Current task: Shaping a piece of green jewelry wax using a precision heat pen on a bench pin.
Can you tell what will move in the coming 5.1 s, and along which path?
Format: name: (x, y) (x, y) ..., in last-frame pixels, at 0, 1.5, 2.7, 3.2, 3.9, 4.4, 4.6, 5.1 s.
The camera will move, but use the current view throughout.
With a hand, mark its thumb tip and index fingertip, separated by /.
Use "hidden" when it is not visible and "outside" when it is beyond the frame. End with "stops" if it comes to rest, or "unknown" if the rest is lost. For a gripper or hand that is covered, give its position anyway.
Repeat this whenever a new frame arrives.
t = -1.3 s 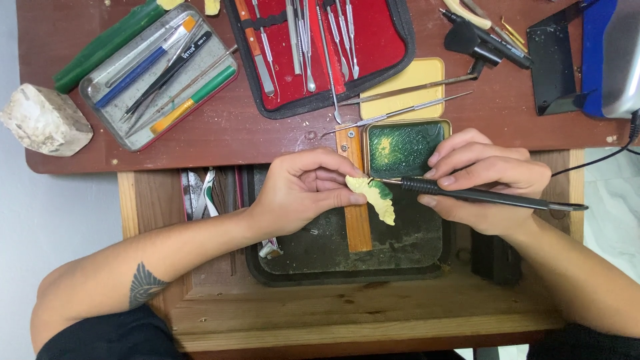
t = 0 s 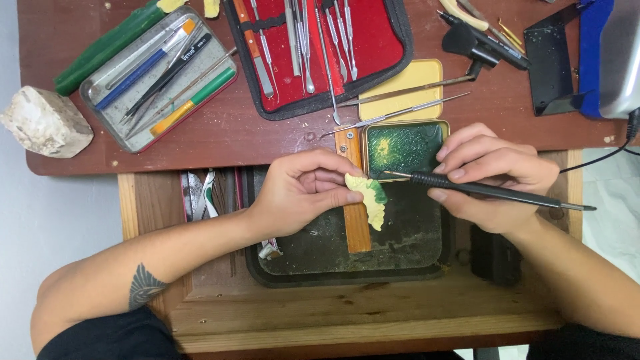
black corded heat pen: (483, 189) (476, 165) stops
right hand: (430, 192)/(455, 178) (424, 147)/(447, 150) stops

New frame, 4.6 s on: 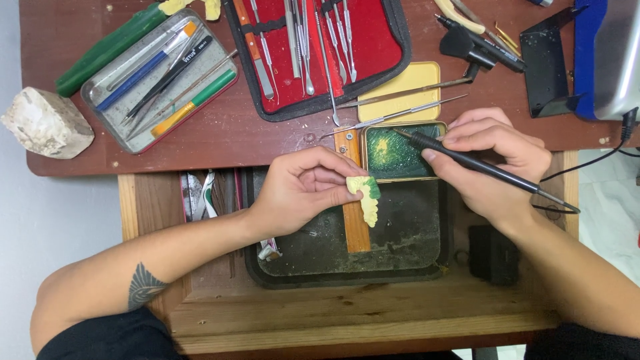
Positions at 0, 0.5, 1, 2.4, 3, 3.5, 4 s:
black corded heat pen: (475, 165) (475, 164) (476, 165) (477, 166) (503, 168) stops
right hand: (425, 146)/(446, 148) (425, 145)/(447, 149) (424, 146)/(448, 149) (426, 146)/(449, 149) (451, 146)/(471, 145) (448, 147)/(469, 153) (449, 147)/(472, 153)

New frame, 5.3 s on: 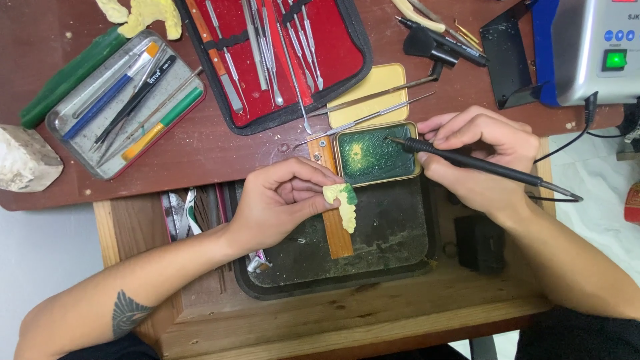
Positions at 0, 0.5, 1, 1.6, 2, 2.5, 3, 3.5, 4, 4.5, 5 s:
pale yellow dental cast with green wax: (345, 203) (350, 207) (367, 199) (361, 203) (358, 204) stops
black corded heat pen: (472, 163) (472, 163) (474, 163) (473, 163) (474, 165) (473, 163) (474, 186) (454, 192) stops
left hand: (336, 206)/(333, 185) (340, 208)/(338, 188) (359, 199)/(358, 181) (351, 205)/(349, 186) (349, 206)/(348, 184) (347, 204)/(348, 180) (346, 204)/(347, 178) (346, 204)/(344, 178) (345, 204)/(344, 180) stops
right hand: (417, 145)/(442, 152) (419, 146)/(444, 153) (419, 146)/(444, 153) (419, 145)/(443, 155) (421, 146)/(445, 157) (419, 146)/(445, 155) (424, 187)/(446, 177) (406, 201)/(428, 188) stops

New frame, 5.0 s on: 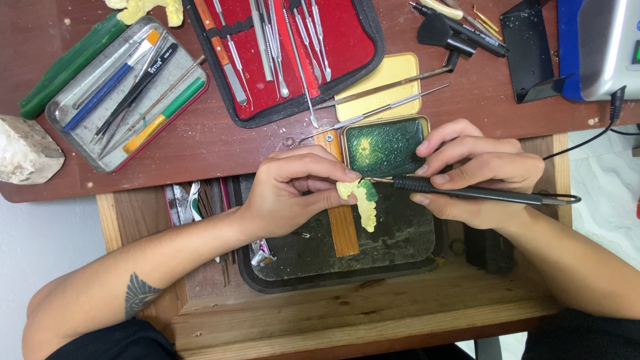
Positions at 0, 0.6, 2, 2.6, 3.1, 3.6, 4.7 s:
pale yellow dental cast with green wax: (363, 201) (363, 202) (361, 202) (348, 199) (344, 180) (346, 176) (351, 196)
black corded heat pen: (467, 191) (467, 192) (469, 191) (486, 161) (478, 160) (478, 160) (487, 162)
left hand: (352, 201)/(354, 178) (352, 199)/(355, 178) (352, 199)/(355, 182) (351, 192)/(356, 185) (343, 183)/(341, 160) (320, 167)/(341, 147) (335, 220)/(348, 174)
right hand: (414, 199)/(439, 187) (414, 199)/(439, 188) (416, 197)/(442, 187) (429, 153)/(452, 148) (423, 144)/(444, 144) (424, 142)/(446, 144) (432, 142)/(455, 148)

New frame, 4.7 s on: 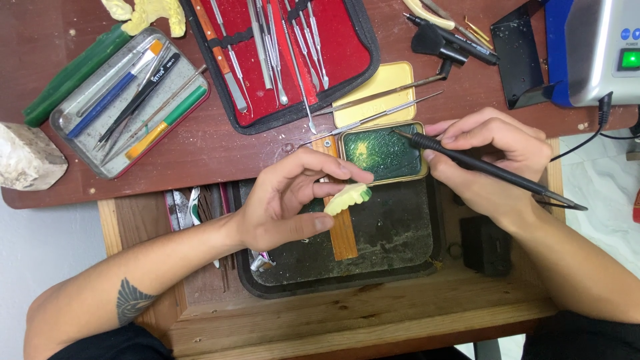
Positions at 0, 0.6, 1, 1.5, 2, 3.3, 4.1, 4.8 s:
black corded heat pen: (478, 165) (478, 166) (478, 167) (478, 167) (478, 167) (481, 167) (465, 191) (465, 193)
left hand: (332, 221)/(344, 177) (338, 234)/(354, 175) (339, 238)/(353, 184) (337, 239)/(352, 181) (337, 230)/(354, 184) (333, 222)/(352, 182) stops
right hand: (425, 146)/(447, 151) (424, 145)/(447, 152) (424, 144)/(445, 152) (424, 147)/(446, 153) (424, 147)/(448, 154) (426, 146)/(451, 155) (424, 210)/(444, 190) (423, 211)/(442, 192)

